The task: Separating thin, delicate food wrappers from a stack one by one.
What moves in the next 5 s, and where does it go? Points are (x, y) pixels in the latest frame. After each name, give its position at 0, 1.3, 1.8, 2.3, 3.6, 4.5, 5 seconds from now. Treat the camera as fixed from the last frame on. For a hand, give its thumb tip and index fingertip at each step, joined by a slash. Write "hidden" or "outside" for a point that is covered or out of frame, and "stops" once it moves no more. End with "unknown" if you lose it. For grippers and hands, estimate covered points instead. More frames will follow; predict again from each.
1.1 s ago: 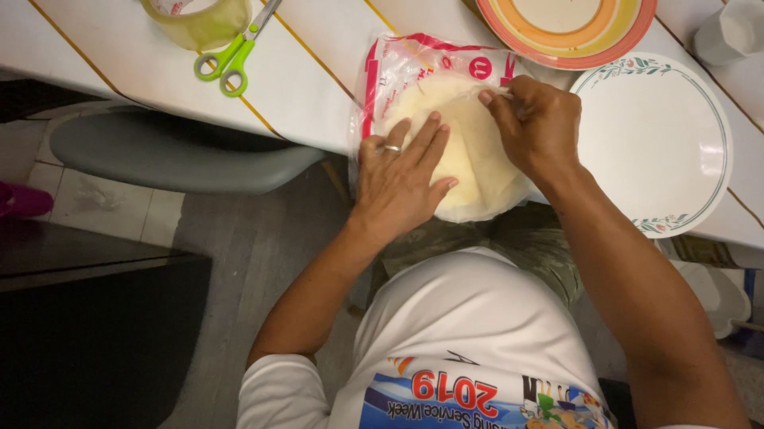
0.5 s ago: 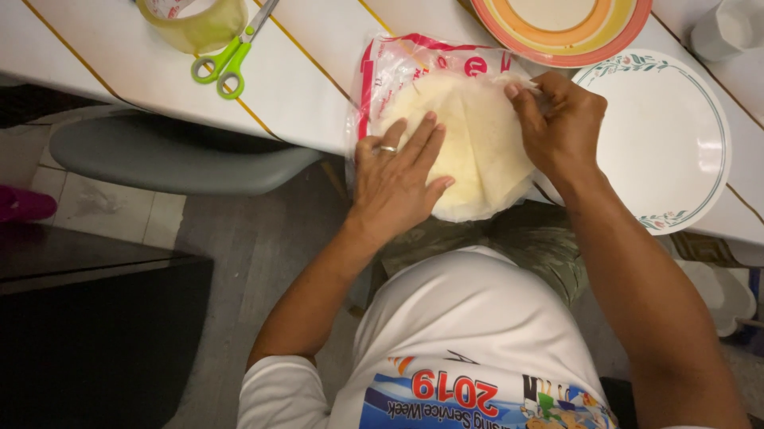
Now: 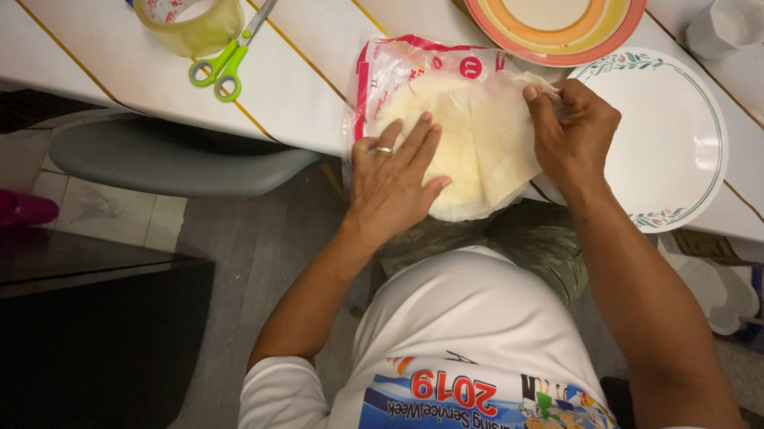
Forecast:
thin translucent spring roll wrapper: (504, 141) (567, 147) (597, 146) (618, 176) (566, 226) (536, 224) (539, 237)
left hand: (447, 180)/(436, 129) (455, 177)/(447, 128) (455, 178)/(449, 128) (481, 187)/(470, 127) (598, 213)/(602, 192) (540, 156)/(536, 160) (525, 198)/(527, 195)
right hand: (536, 89)/(556, 120) (629, 109)/(618, 142) (667, 111)/(654, 142) (670, 143)/(658, 161) (577, 208)/(569, 207) (553, 221)/(546, 217) (546, 231)/(540, 225)

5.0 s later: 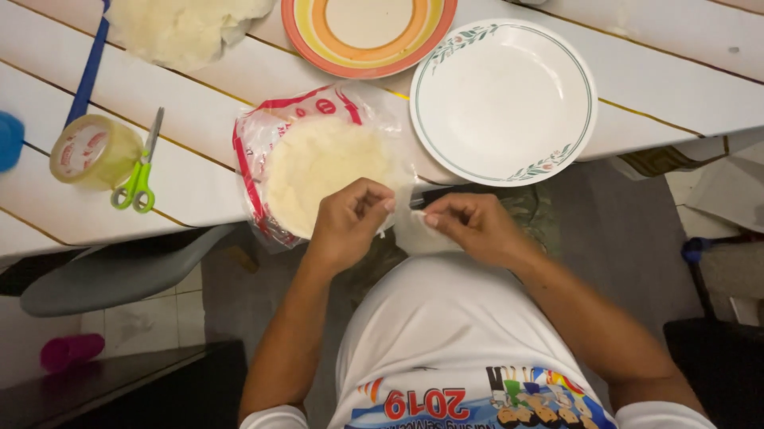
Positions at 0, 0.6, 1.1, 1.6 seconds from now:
thin translucent spring roll wrapper: (420, 230) (426, 250) (456, 228) (459, 153)
left hand: (390, 202)/(392, 198) (501, 186)/(495, 179) (577, 52)/(578, 21) (435, 172)/(436, 160)
right hand: (428, 222)/(422, 218) (434, 244)/(427, 242) (470, 223)/(462, 224) (499, 122)/(492, 131)

